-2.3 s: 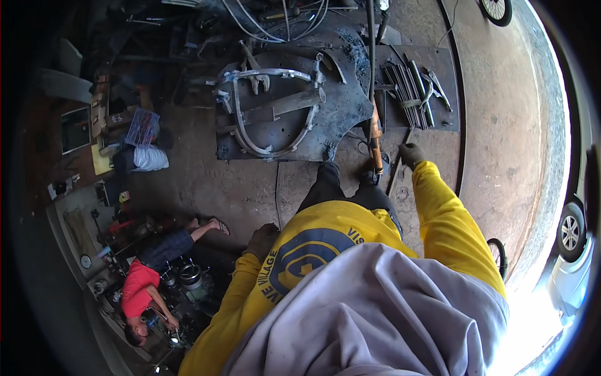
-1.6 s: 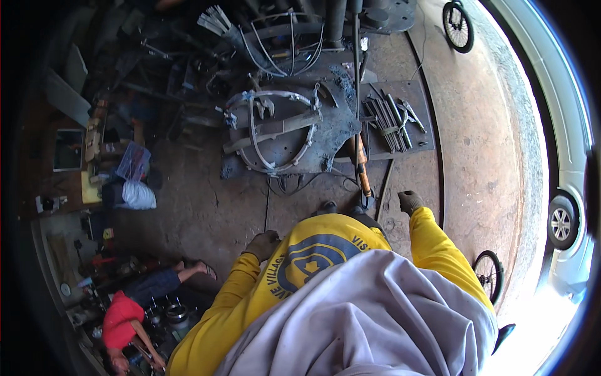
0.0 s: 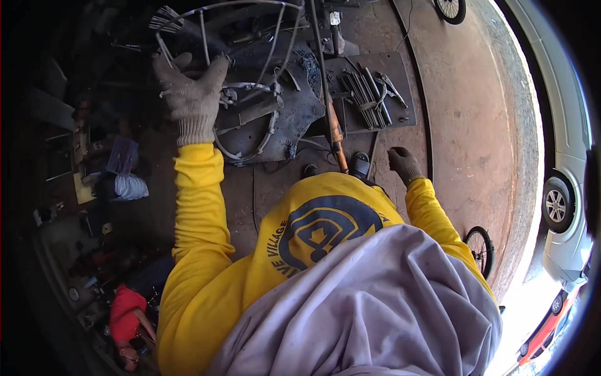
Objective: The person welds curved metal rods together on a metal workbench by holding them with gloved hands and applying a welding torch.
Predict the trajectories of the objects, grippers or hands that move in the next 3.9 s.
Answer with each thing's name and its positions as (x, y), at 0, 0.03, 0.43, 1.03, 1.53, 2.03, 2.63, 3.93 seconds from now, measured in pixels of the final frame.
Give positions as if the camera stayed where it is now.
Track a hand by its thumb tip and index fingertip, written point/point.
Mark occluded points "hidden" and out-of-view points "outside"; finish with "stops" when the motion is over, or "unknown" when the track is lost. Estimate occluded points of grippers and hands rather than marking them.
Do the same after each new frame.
curved metal rod cage frame: (235, 45) (237, 57) (263, 91) (279, 101) (284, 122) (269, 127) (277, 119) (281, 111)
left hand: (223, 57)/(163, 53) (224, 66)/(166, 57) (229, 102)/(196, 74) (233, 105)/(220, 78) (237, 119)/(228, 85) (220, 124)/(223, 106) (262, 201)/(245, 128) (273, 149)/(273, 123)
right hand: (391, 154)/(391, 155) (385, 145)/(384, 145) (334, 94)/(317, 89) (337, 115)/(315, 109) (367, 102)/(334, 97) (339, 113)/(311, 100) (351, 90)/(329, 85) (338, 138)/(324, 120)

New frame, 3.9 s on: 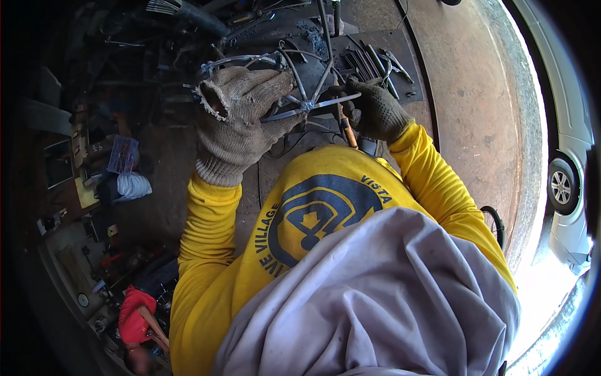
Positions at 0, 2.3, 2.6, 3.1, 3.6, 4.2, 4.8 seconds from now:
curved metal rod cage frame: (291, 80) (269, 95) (273, 93) (301, 98) (292, 102) (290, 107) (287, 110)
welding electrode holder with cable: hidden outside (470, 65) (400, 68) (381, 90) (371, 92) (370, 92)
left hand: (287, 114)/(288, 81) (317, 136)/(296, 83) (316, 134)/(294, 82) (297, 152)/(299, 92) (296, 164)/(295, 100) (297, 170)/(294, 111) (295, 172)/(287, 120)
right hand: (351, 108)/(336, 90) (455, 13)/(452, 5) (454, 89)/(454, 77) (413, 101)/(409, 82) (392, 120)/(389, 90) (385, 120)/(383, 95) (384, 120)/(382, 94)

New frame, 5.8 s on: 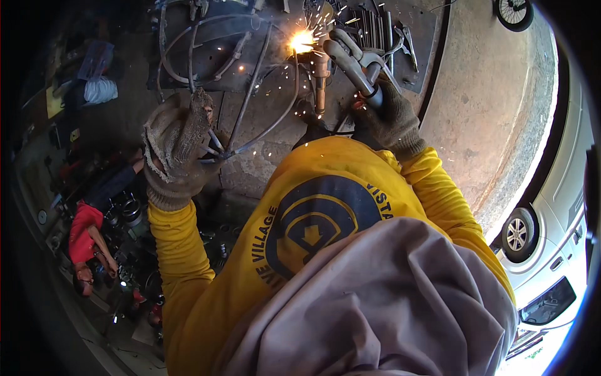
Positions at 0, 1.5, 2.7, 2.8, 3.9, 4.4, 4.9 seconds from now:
curved metal rod cage frame: (228, 83) (229, 81) (228, 77) (230, 76) (221, 32) (238, 17) (238, 39)
welding electrode holder with cable: (357, 69) (357, 66) (353, 65) (363, 61) (401, 44) (414, 59) (386, 67)
left hand: (214, 135)/(210, 101) (204, 136)/(200, 105) (207, 127)/(207, 103) (209, 128)/(211, 92) (202, 36)/outside (210, 26)/(229, 1) outside
right hand: (355, 107)/(368, 85) (354, 109)/(367, 83) (352, 102)/(361, 73) (359, 99)/(368, 74) (383, 83)/(386, 69) (391, 94)/(396, 84) (374, 105)/(384, 85)

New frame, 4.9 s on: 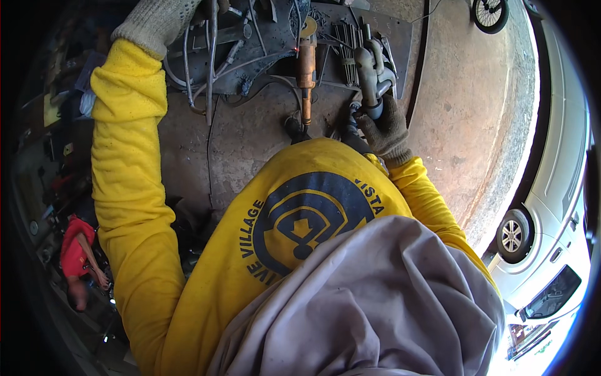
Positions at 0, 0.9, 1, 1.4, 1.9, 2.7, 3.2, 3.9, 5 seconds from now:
curved metal rod cage frame: (235, 47) (232, 55) (230, 55) (230, 57) (228, 60) (232, 56) (227, 52) (222, 56) (225, 32)
welding electrode holder with cable: (370, 77) (324, 74) (324, 74) (324, 74) (321, 77) (329, 74) (322, 74) (324, 74) (357, 68)
right hand: (360, 114)/(369, 95) (330, 105)/(338, 78) (332, 106)/(337, 78) (330, 105)/(337, 82) (329, 107)/(333, 83) (336, 101)/(341, 85) (330, 102)/(335, 83) (329, 108)/(334, 84) (351, 104)/(365, 77)

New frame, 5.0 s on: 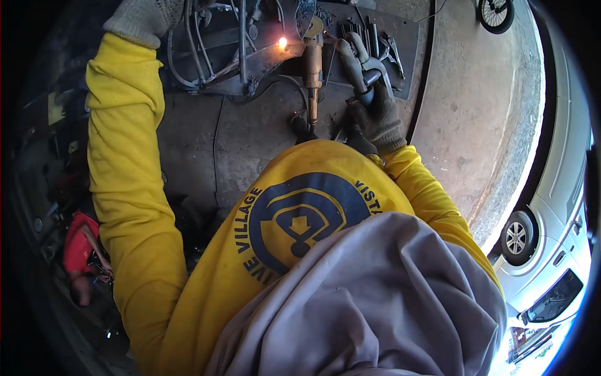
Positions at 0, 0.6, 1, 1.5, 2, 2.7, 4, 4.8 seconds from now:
curved metal rod cage frame: (235, 38) (236, 33) (210, 51) (212, 62) (232, 62) stops
welding electrode holder with cable: (358, 69) (359, 68) (343, 72) (343, 81) (327, 69) (313, 65) stops
left hand: outside outside outside (179, 30)/(178, 4) (200, 83)/(190, 47) (202, 86)/(185, 52) (214, 85)/(197, 52) (218, 76)/(201, 40)
right hand: (353, 103)/(366, 77) (350, 103)/(365, 82) (338, 105)/(350, 84) (340, 114)/(349, 89) (324, 104)/(336, 83) (314, 98)/(325, 76) (313, 98)/(325, 78) (308, 95)/(321, 75)

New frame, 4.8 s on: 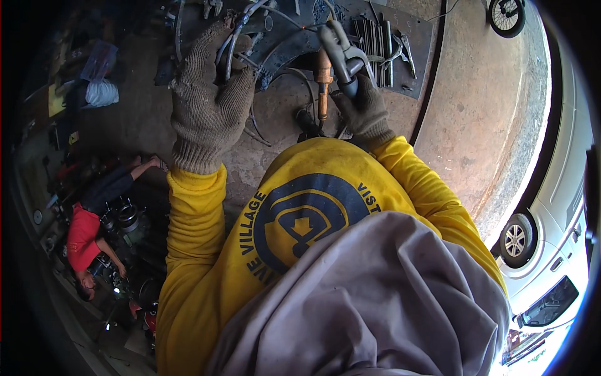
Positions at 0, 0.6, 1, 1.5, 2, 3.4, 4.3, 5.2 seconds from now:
curved metal rod cage frame: (268, 55) (263, 55) (264, 55) (264, 57) (263, 55) (277, 68) (274, 68) (273, 67)
left hand: (251, 68)/(233, 23) (237, 61)/(229, 21) (248, 65)/(227, 23) (247, 69)/(230, 27) (250, 69)/(232, 22) (271, 4)/outside (272, 3)/outside outside

